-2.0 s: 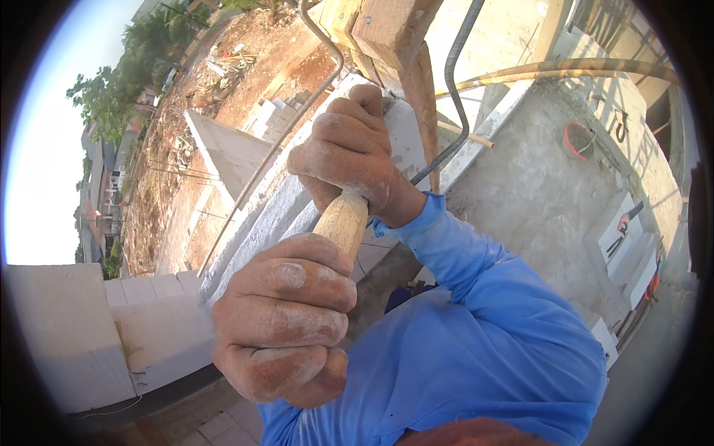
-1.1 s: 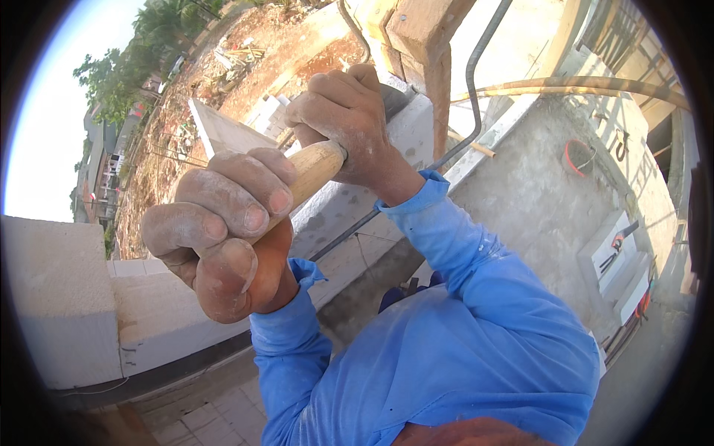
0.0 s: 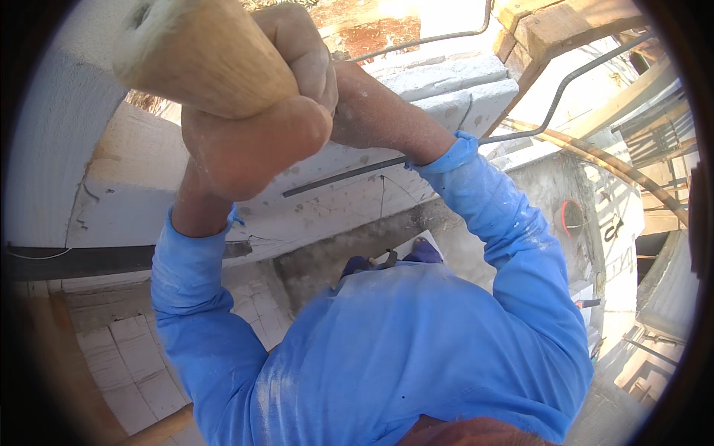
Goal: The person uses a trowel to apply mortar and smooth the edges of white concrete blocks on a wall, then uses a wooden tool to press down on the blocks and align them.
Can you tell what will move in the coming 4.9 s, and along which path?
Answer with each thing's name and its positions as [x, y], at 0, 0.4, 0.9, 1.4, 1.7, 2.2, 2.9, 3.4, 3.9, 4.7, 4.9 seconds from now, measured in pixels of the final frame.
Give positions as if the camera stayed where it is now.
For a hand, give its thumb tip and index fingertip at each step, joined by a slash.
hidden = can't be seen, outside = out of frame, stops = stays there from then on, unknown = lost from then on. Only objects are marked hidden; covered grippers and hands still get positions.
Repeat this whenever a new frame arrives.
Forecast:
trowel with wooden handle: [229, 65] [447, 45] [392, 90] [522, 74] [421, 87] [438, 74] [366, 76] [259, 172] [239, 104] [224, 193] [249, 145]
left hand: [310, 98]/[308, 74] [467, 69]/[445, 15] [361, 92]/[323, 109] [472, 70]/[455, 63] [387, 90]/[359, 92] [408, 78]/[384, 82] [320, 79]/[310, 87] [246, 153]/[239, 145] [255, 99]/[249, 99] [248, 147]/[252, 134] [240, 131]/[259, 110]
right hand: [298, 121]/[292, 89] [544, 37]/outside [530, 32]/[542, 9] [636, 71]/[639, 72] [556, 54]/[555, 24] [584, 53]/[585, 24] [517, 13]/[507, 2] [296, 156]/[274, 131] outside [130, 175]/[180, 195] [250, 86]/[246, 77]

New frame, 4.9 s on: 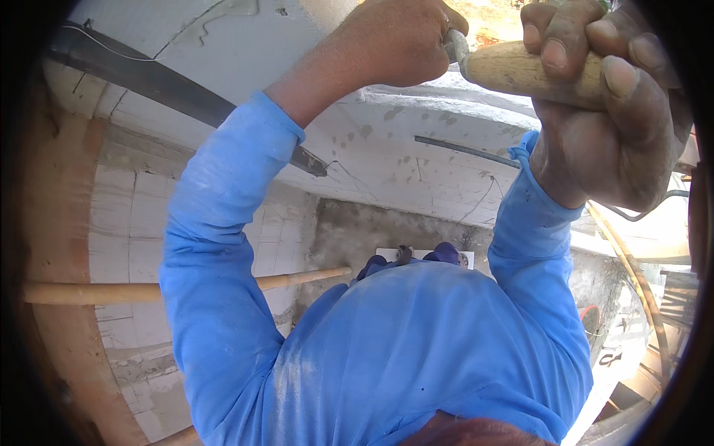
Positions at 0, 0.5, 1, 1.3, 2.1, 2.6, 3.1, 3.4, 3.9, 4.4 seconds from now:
trowel with wooden handle: [471, 65] [436, 96] [463, 82] [449, 93] [479, 71] [478, 64] [515, 100] [512, 96] [562, 104] [585, 92]
left hand: [427, 54]/[448, 50] [404, 75]/[421, 71] [425, 57]/[435, 55] [411, 69]/[428, 64] [446, 58]/[442, 57] [454, 63]/[458, 61] [477, 74]/[467, 72] [474, 76]/[475, 76] [523, 78]/[522, 75] [542, 77]/[543, 85]
right hand: [623, 55]/[631, 54] [543, 96]/[570, 89] [596, 120]/[621, 110] [565, 115]/[586, 101] [593, 82]/[602, 78] [585, 50]/[587, 42] [612, 121]/[619, 120] [605, 108]/[609, 105] [645, 132]/[648, 129] [654, 106]/[655, 105]

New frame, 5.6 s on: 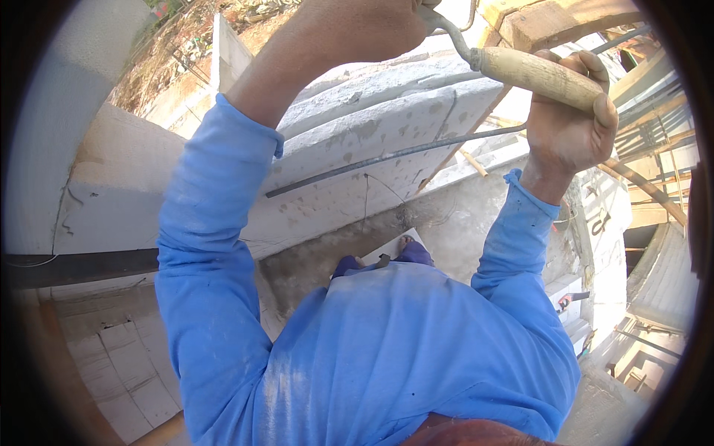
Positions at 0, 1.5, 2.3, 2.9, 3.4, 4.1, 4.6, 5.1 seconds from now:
trowel with wooden handle: [477, 59] [333, 107] [370, 58] [405, 64] outside [391, 14] [384, 32] [359, 1]
left hand: [420, 11]/[411, 21] [298, 155]/[296, 145] [314, 88]/[322, 85] [360, 92]/[359, 88] [311, 8]/outside outside [347, 3]/[347, 4] [339, 43]/[322, 33]
right hand: [599, 93]/[580, 49] [401, 150]/[429, 135] [432, 231]/[437, 227] [453, 237]/[455, 236] [469, 172]/[474, 168] [481, 102]/[491, 65] [477, 102]/[487, 69] [475, 103]/[486, 71]

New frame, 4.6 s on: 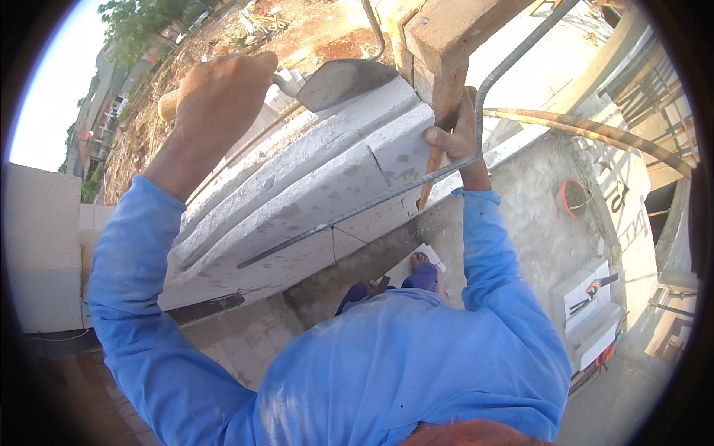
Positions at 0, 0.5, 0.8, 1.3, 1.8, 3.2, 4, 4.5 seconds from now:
trowel with wooden handle: [299, 89] [251, 77] [264, 102] [206, 183] [199, 192] [221, 144] [254, 116] [295, 84]
left hand: [251, 74]/[252, 74] [238, 137]/[231, 121] [247, 147]/[236, 141] [210, 222]/[190, 220] [190, 227]/[188, 225] [193, 181]/[204, 169] [219, 151]/[227, 142] [248, 129]/[263, 105]
right hand: [424, 136]/[443, 83] [424, 135]/[443, 85] [454, 133]/[466, 99] [458, 164]/[467, 142] [439, 142]/[458, 97] [463, 194]/[472, 182] [456, 259]/[458, 256] [461, 275]/[462, 272]

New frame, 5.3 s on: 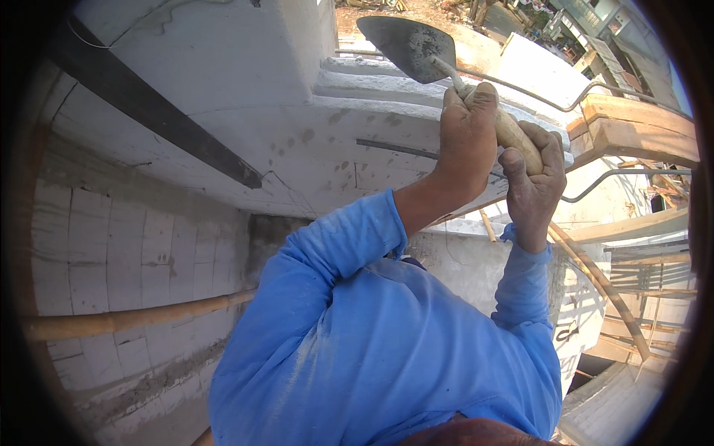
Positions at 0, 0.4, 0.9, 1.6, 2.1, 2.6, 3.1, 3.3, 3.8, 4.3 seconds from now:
trowel with wooden handle: [452, 76] [445, 73] [422, 78] [459, 63] [438, 61] [581, 204] [592, 241] [612, 232] [617, 190] [618, 155]
bent steel rebar rod: [508, 85] [508, 85] [508, 85] [508, 85] [508, 85] [508, 85] [503, 84] [506, 86] [513, 102] [503, 98]
left hand: [488, 85]/[497, 99] [474, 84]/[471, 76] [445, 85]/[439, 81] [482, 71]/[480, 63] [464, 70]/[464, 67] [536, 153]/[536, 136] [472, 68]/[457, 65] [470, 69]/[452, 66] [474, 85]/[460, 79] [476, 83]/[460, 80]
right hand: [500, 156]/[524, 123] [507, 116]/[521, 94] [483, 104]/[495, 83] [530, 71]/[533, 63] [508, 64]/[506, 59] [642, 219]/[652, 198] [636, 233]/[639, 231] [648, 188]/[649, 176] [604, 115]/[603, 118] [603, 109]/[605, 115]

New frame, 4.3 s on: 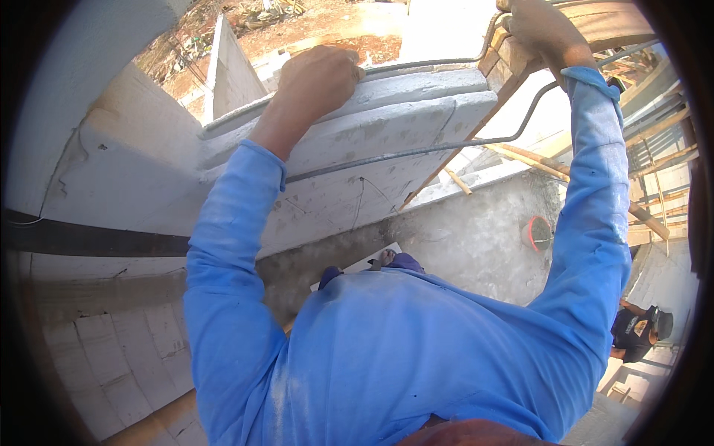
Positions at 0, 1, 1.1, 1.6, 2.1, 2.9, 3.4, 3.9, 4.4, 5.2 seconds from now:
trowel with wooden handle: [554, 69] [566, 79] [564, 77] [564, 84] [574, 97] [587, 118] [598, 138] [557, 121] [563, 127] [548, 177]
bent steel rebar rod: [407, 65] [426, 68] [433, 65] [450, 67] [458, 62] [458, 62] [450, 60] [438, 62] stops
left hand: [363, 68]/[348, 72] [355, 73]/[342, 69] [376, 64]/[364, 64] [390, 66]/[393, 71] outside [541, 11]/[526, 3] outside outside outside [520, 214]/[532, 159]
right hand: [519, 28]/[523, 33] [536, 40]/[540, 41] [534, 38]/[537, 40] [527, 33]/[521, 30] [540, 13]/[544, 15] [625, 51]/[625, 53] [626, 70]/[624, 63] [594, 52]/[593, 53] [590, 53]/[595, 49] [644, 174]/[637, 145]

